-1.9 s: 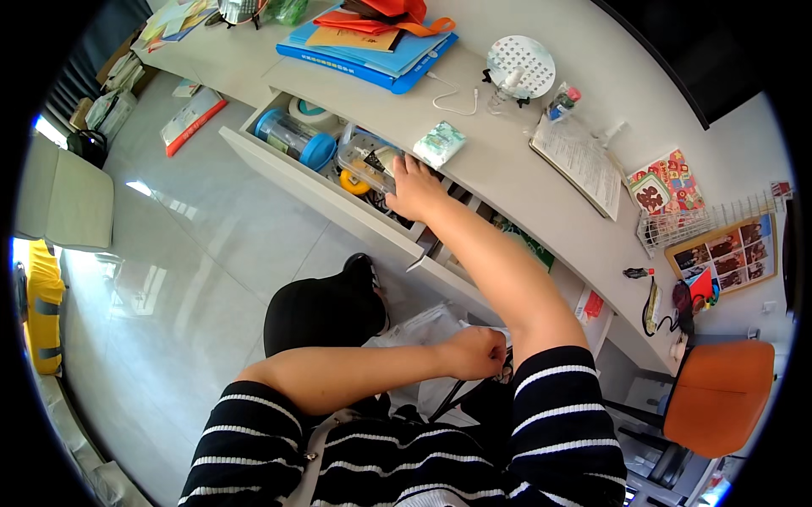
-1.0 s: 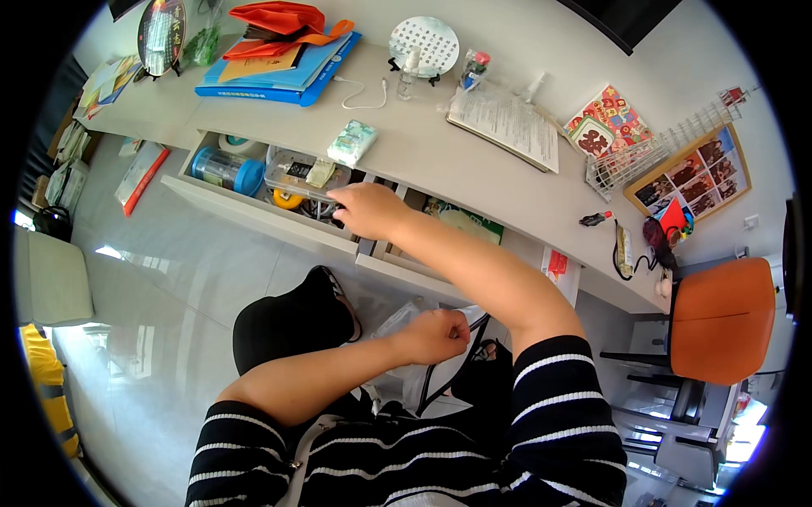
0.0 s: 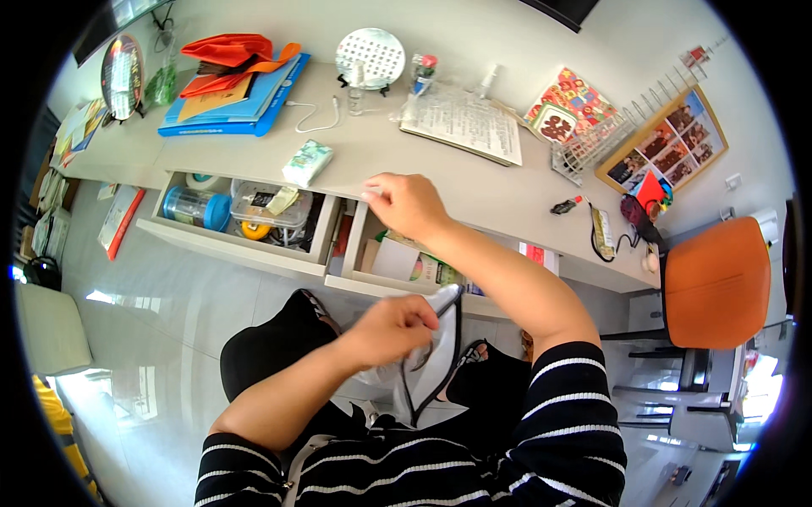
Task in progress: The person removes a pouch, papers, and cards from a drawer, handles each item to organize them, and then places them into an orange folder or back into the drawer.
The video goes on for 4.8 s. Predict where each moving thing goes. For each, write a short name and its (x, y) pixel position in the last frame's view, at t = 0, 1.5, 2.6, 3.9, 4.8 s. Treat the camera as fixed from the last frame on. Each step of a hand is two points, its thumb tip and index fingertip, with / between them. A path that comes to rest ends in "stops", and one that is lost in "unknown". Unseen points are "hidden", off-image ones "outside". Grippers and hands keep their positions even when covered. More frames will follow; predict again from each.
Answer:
translucent pouch with black zipper: (416, 361) (393, 292) (419, 348) (425, 344) (397, 321)
small white spray bottle: (487, 80) (492, 81) (534, 286) stops
left hand: (428, 338)/(432, 329) (379, 235)/(383, 227) (428, 304)/(432, 297) (436, 307)/(438, 300) (410, 273)/(413, 265)
right hand: (368, 195)/(370, 186) (485, 78)/(495, 87) (534, 286)/(542, 285) (542, 271)/(539, 270) (413, 77)/(437, 61)

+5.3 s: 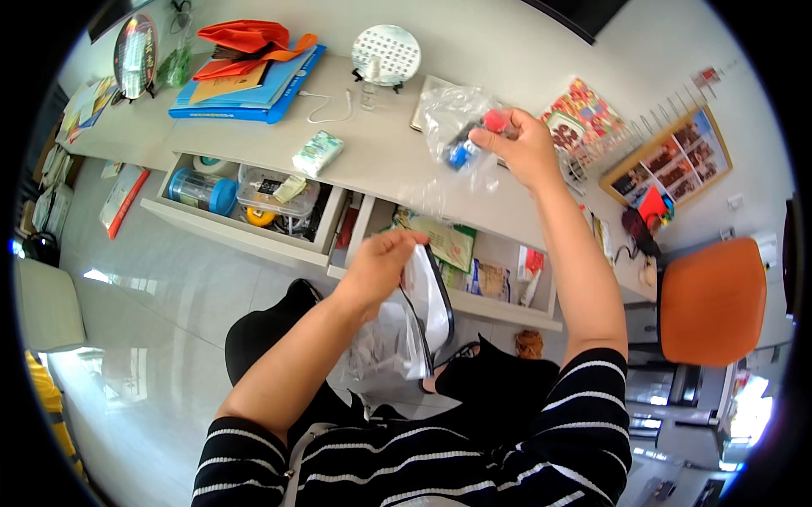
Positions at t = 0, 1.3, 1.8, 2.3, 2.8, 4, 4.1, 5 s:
translucent pouch with black zipper: (403, 323) (439, 377) (451, 379) (458, 355) (465, 358) stops
clear bag with red- and blue-capped bottles: (467, 134) (475, 349) (482, 333) (539, 286) (505, 252) (511, 249) stops
small dark bottle with red cap: (570, 213) (570, 213) (570, 213) (570, 213) (570, 213) (559, 242) (543, 268) (527, 259)
left hand: (413, 240)/(427, 244) (478, 344)/(491, 315) (484, 346)/(486, 325) (481, 329)/(472, 307) (484, 336)/(477, 316) stops
right hand: (472, 133)/(485, 122) (475, 313)/(479, 306) (501, 354)/(519, 350) (540, 298)/(550, 278) (509, 251)/(521, 250) (557, 236)/(560, 233) (542, 262)/(545, 259) (526, 262)/(534, 263)

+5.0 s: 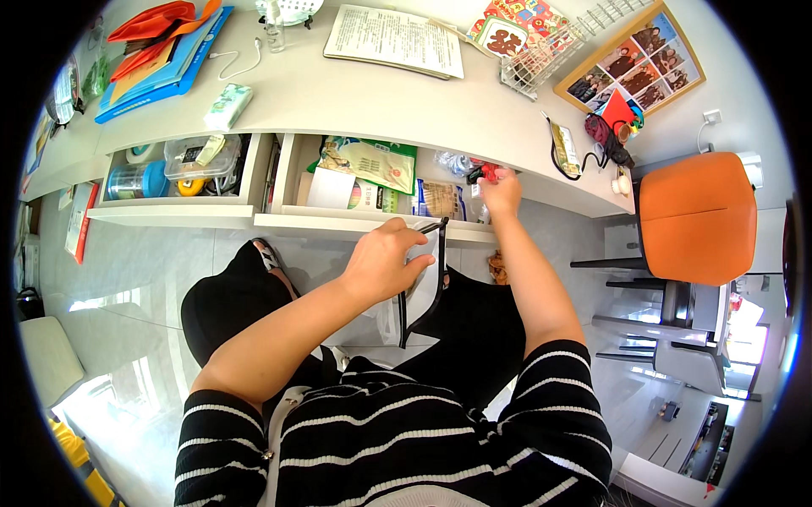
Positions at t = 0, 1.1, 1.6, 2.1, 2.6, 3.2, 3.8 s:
translucent pouch with black zipper: (416, 292) (415, 295) (417, 295) (407, 297) (372, 290) (400, 271) (407, 268)
left hand: (427, 261)/(420, 243) (428, 259)/(423, 242) (427, 263)/(422, 246) (417, 267)/(416, 248) (394, 251)/(403, 240) (398, 244)/(408, 235) (400, 243)/(409, 234)
right hand: (480, 177)/(490, 177) (458, 176)/(456, 170) (468, 181)/(467, 172) (442, 187)/(446, 182) (429, 219)/(426, 220) (553, 150)/(556, 154) (595, 160)/(606, 163)

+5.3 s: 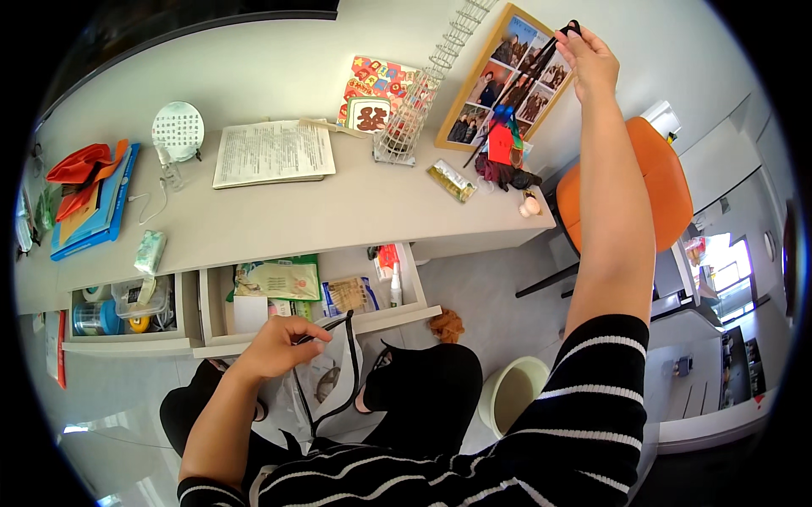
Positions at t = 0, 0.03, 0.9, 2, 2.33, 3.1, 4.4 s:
translucent pouch with black zipper: (320, 380) (318, 382) (319, 381) (325, 373) (321, 378) (296, 384) (289, 424)
black cord: (533, 74) (531, 71) (487, 80) (376, 127) (323, 158) (213, 365) (239, 402)
medal with multicolored ribbon: (506, 124) (505, 122) (452, 198) (319, 261) (271, 286) (302, 342) (406, 212)
left hand: (320, 349)/(327, 341) (320, 349)/(327, 341) (326, 345)/(331, 339) (317, 318)/(318, 321) (316, 324)/(317, 330) (270, 320)/(275, 325) (288, 387)/(285, 404)
right hand: (571, 32)/(572, 27) (572, 29)/(572, 24) outside unknown

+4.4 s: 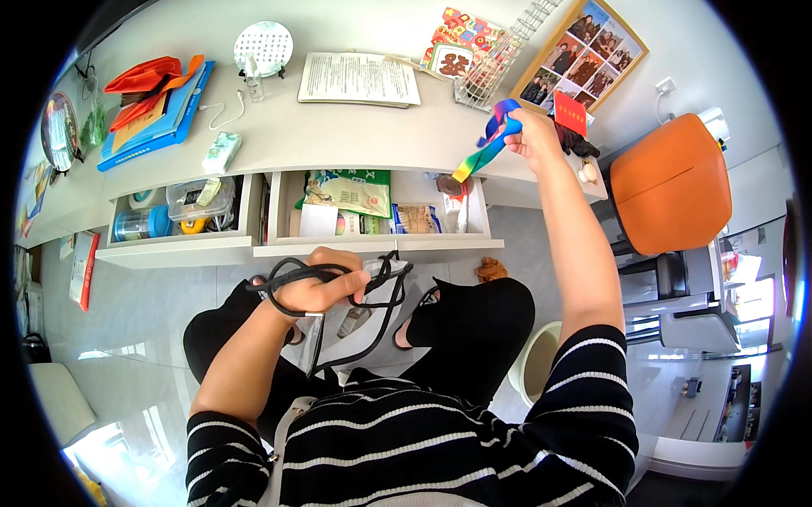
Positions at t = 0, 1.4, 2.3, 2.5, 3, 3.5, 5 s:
translucent pouch with black zipper: (355, 319) (353, 321) (373, 310) (373, 314) (365, 317) (368, 316) (363, 303)
black cord: (317, 279) (331, 269) (391, 252) (394, 260) (384, 272) (394, 265) (377, 293)
medal with multicolored ribbon: (487, 144) (443, 217) stops
left hand: (365, 277)/(354, 299) (377, 266)/(375, 270) (385, 276)/(383, 259) (383, 278)/(386, 261) (374, 279)/(381, 262) (374, 278)/(380, 264) (365, 268)/(371, 254)
right hand: (512, 113)/(505, 120) (375, 280)/(365, 208) (387, 302)/(386, 298) (402, 318)/(393, 315) (397, 275)/(385, 258) (406, 296)/(413, 261) (385, 287)/(377, 271)

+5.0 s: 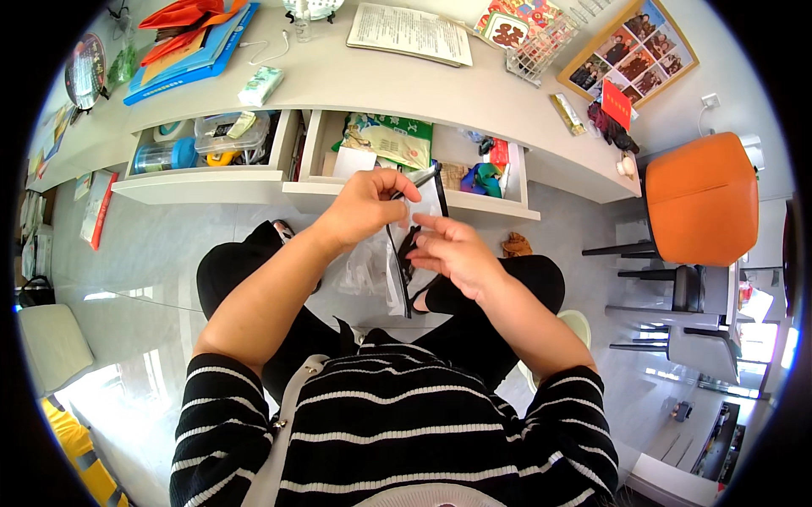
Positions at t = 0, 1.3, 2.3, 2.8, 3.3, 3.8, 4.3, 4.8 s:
translucent pouch with black zipper: (396, 251) (420, 284) (244, 288) (183, 351) (154, 363) (246, 375) (160, 340) (172, 218)
black cord: (411, 243) (379, 135) (243, 203) (245, 282) (277, 313) (235, 312) (112, 355) (112, 355)
left hand: (403, 214)/(411, 201) (411, 217)/(408, 199) (173, 317)/(184, 307) (207, 388)/(213, 376) (243, 357)/(247, 352) (184, 371)/(187, 364) (152, 347)/(162, 331) (165, 252)/(170, 254)
right hand: (420, 238)/(412, 222) (384, 121)/(371, 105) (274, 277)/(253, 267) (166, 316)/(139, 323) (167, 344)/(151, 346) (211, 359)/(197, 343) (179, 364)/(162, 351) (204, 304)/(180, 289)

